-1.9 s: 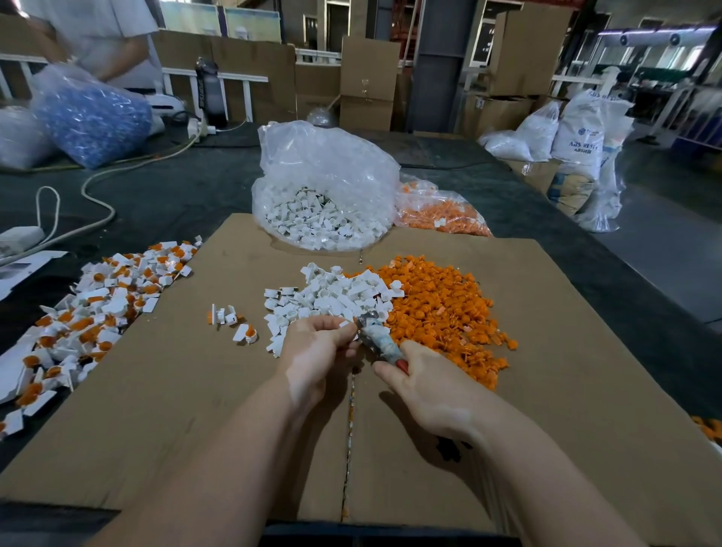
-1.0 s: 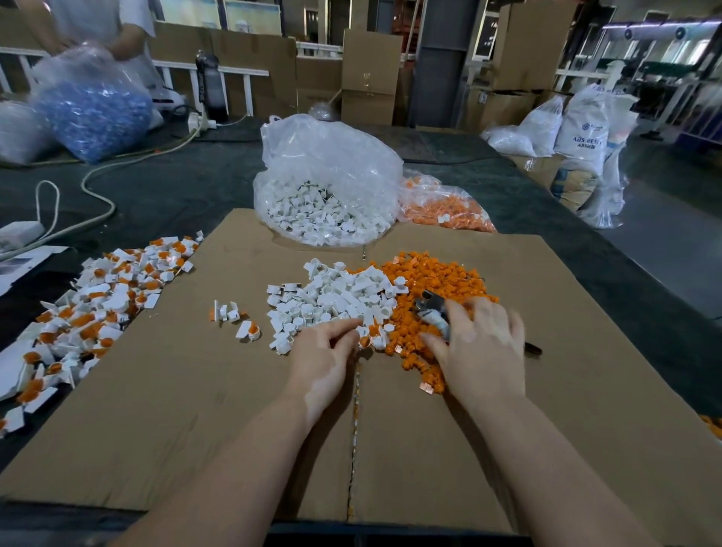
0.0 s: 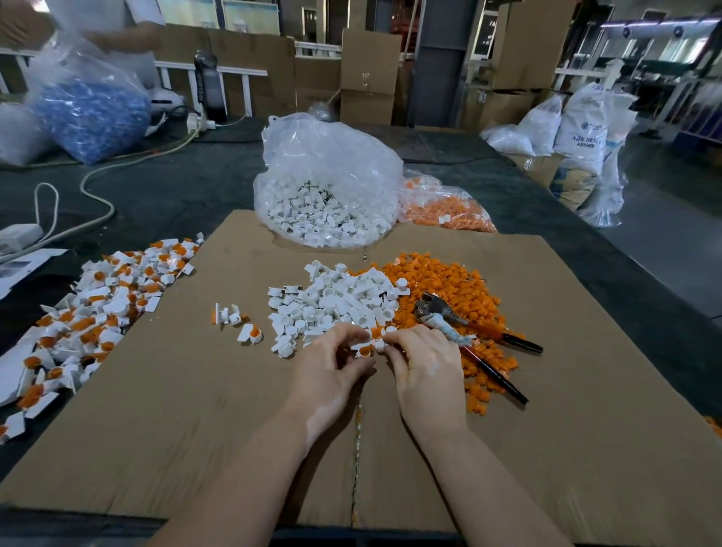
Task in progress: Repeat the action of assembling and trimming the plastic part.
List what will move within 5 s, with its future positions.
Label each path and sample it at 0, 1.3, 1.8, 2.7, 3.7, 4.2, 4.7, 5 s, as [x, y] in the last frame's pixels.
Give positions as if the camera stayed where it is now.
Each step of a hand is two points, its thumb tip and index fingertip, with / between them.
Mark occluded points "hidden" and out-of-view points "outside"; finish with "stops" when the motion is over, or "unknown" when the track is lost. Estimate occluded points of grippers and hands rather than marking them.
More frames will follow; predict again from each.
white and orange plastic clip: [365, 347] [364, 352] [285, 325] [249, 324] stops
white plastic clip body: hidden hidden hidden [341, 335] [372, 345] stops
left hand: [374, 355]/[372, 335] [372, 355]/[375, 344] [295, 327]/[301, 314] [341, 332]/[335, 320] [373, 343]/[375, 342] [370, 343]/[368, 346] stops
right hand: [388, 348]/[387, 344] [394, 360]/[395, 348] [403, 364]/[398, 351] [393, 360]/[400, 352] [402, 346]/[393, 343] [391, 352]/[394, 348] [407, 342]/[400, 337] [393, 349]/[402, 338]

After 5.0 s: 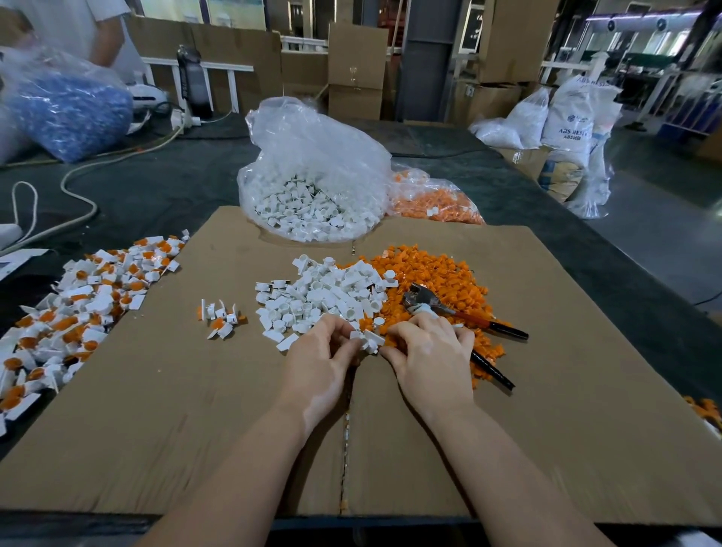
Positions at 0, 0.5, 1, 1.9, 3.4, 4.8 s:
white plastic clip body: [358, 336] [366, 330] stops
right hand: [381, 340]/[390, 329] [401, 341]/[403, 343] [386, 341]/[385, 332] [384, 351]/[384, 353] [385, 352]/[386, 355] [378, 340]/[384, 347]

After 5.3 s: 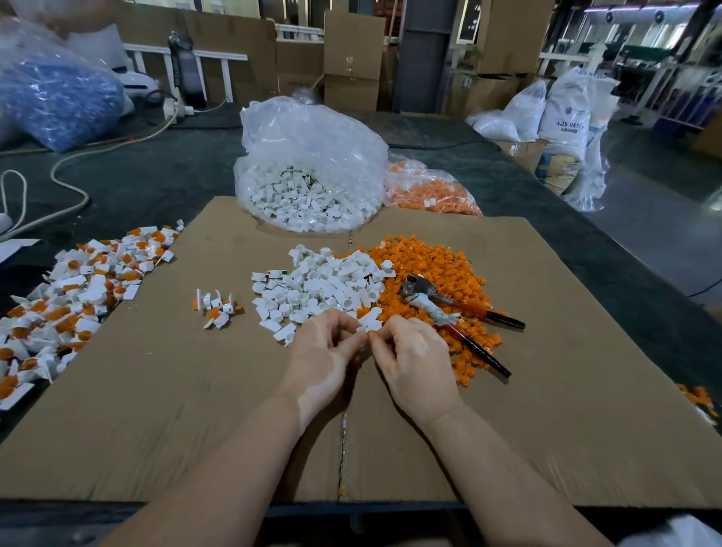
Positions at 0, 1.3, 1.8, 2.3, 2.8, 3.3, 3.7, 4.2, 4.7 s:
pliers with cloth-wrapped handle: [442, 311] [442, 311] [441, 310] [440, 310] [441, 304] [388, 321] [382, 323] [383, 328] [429, 305]
white plastic clip body: [368, 321] [362, 320] [358, 321] [357, 321] [354, 316] [346, 303] [345, 303] [347, 306] [346, 309]
left hand: [362, 333]/[362, 333] [363, 324]/[359, 322] [362, 322]/[357, 323] [362, 321]/[355, 322] [360, 318]/[353, 319] [351, 302]/[351, 304] stops
right hand: [372, 335]/[385, 348] [367, 333]/[369, 312] [435, 308]/[458, 292] [443, 318]/[463, 287] [442, 311]/[461, 300] [388, 328]/[398, 356] [382, 330]/[394, 359] [370, 332]/[385, 345] [415, 314]/[443, 304]

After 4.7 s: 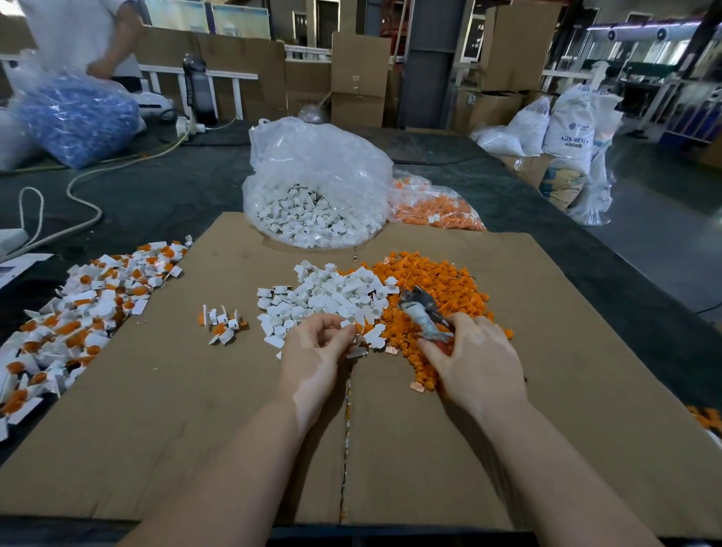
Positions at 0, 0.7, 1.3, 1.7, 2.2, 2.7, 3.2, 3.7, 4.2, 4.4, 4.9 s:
pliers with cloth-wrapped handle: [432, 323] [446, 332] stops
white plastic clip body: [350, 326] [356, 331] [241, 312] stops
white plastic clip body: hidden hidden hidden hidden [331, 336] [363, 349] [360, 341] [359, 340] [363, 346] stops
left hand: [352, 324]/[351, 325] [357, 330]/[358, 322] [225, 306]/[228, 299] [338, 333]/[339, 315] [345, 331]/[344, 327] [376, 352]/[372, 334] [357, 334]/[364, 335] [358, 340]/[361, 339] [361, 351]/[365, 351] [363, 351]/[368, 356] [358, 349]/[362, 350]
right hand: [419, 331]/[447, 321] [389, 352]/[386, 343] [405, 361]/[398, 353] [404, 359]/[396, 354] [393, 348]/[390, 348] [386, 348]/[384, 351] [383, 344]/[387, 347] [381, 349]/[389, 358] [377, 360]/[389, 369] stops

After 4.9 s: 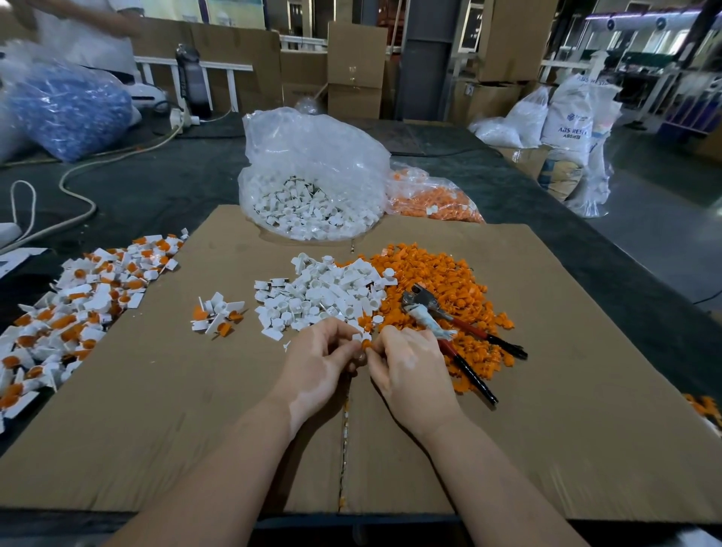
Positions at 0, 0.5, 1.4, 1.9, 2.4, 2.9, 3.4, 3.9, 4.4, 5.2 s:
pliers with cloth-wrapped handle: [443, 324] [443, 324] [443, 324] [443, 324] [443, 324] [443, 324] [435, 323] [417, 310] [383, 316] [386, 326]
white plastic clip body: [360, 337] [362, 339] [357, 333] [355, 333] [357, 333] [355, 332] [356, 328] [343, 313] [344, 301] [349, 309]
small orange plastic insert: [365, 344] [368, 345] [364, 337] [364, 338] [366, 339] [364, 333] [362, 327] [349, 316] hidden hidden
left hand: [357, 340]/[360, 342] [358, 342]/[362, 345] [355, 333]/[361, 335] [354, 333]/[360, 333] [358, 334]/[363, 339] [360, 333]/[359, 335] [355, 326]/[357, 327] [345, 314]/[345, 313] [346, 299]/[348, 302] [347, 306]/[349, 309]
right hand: [370, 351]/[384, 361] [371, 347]/[381, 360] [377, 335]/[377, 343] [368, 343]/[364, 325] [365, 344]/[365, 331] [365, 343]/[364, 325] [436, 340]/[456, 314] [416, 319]/[435, 319] [381, 330]/[395, 353] [368, 333]/[395, 346]

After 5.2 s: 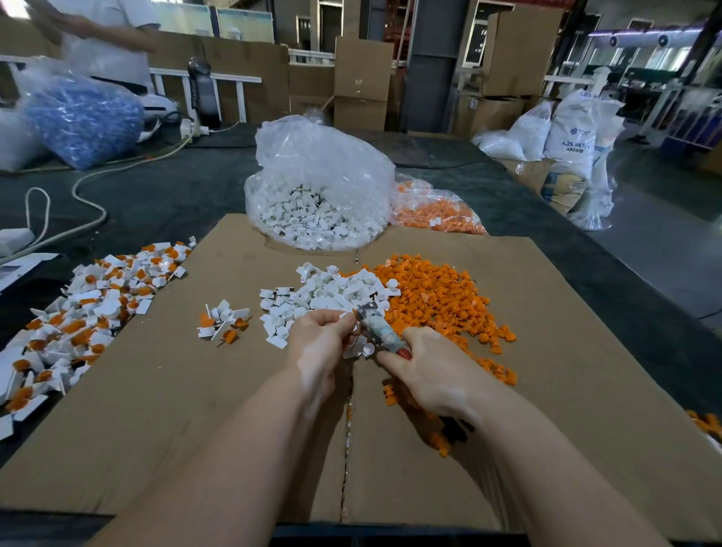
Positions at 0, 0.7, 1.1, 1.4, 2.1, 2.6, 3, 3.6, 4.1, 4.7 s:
pliers with cloth-wrapped handle: [389, 337] [444, 326] [435, 323] [452, 332] stops
white plastic clip body: [353, 319] [268, 300] [256, 309] stops
white plastic clip body: hidden hidden hidden hidden hidden [370, 346] [370, 346] [371, 343] [362, 331] [366, 335]
small orange plastic insert: hidden hidden hidden hidden hidden [380, 345] [386, 335] [386, 330] [382, 333] [377, 340]
left hand: [351, 315]/[353, 319] [256, 294]/[260, 285] [325, 313]/[327, 304] [357, 336]/[362, 334] [370, 341]/[370, 327] [368, 338]/[368, 333] [366, 337]/[371, 331] [369, 336]/[373, 323] [357, 325]/[356, 329] [364, 336]/[369, 331]
right hand: [372, 343]/[398, 357] [422, 336]/[463, 327] [416, 327]/[433, 300] [372, 379]/[374, 360] [379, 349]/[378, 347] [386, 346]/[384, 344] [399, 341]/[386, 322] [393, 332]/[389, 317] [391, 333]/[390, 330] [382, 346]/[390, 357]

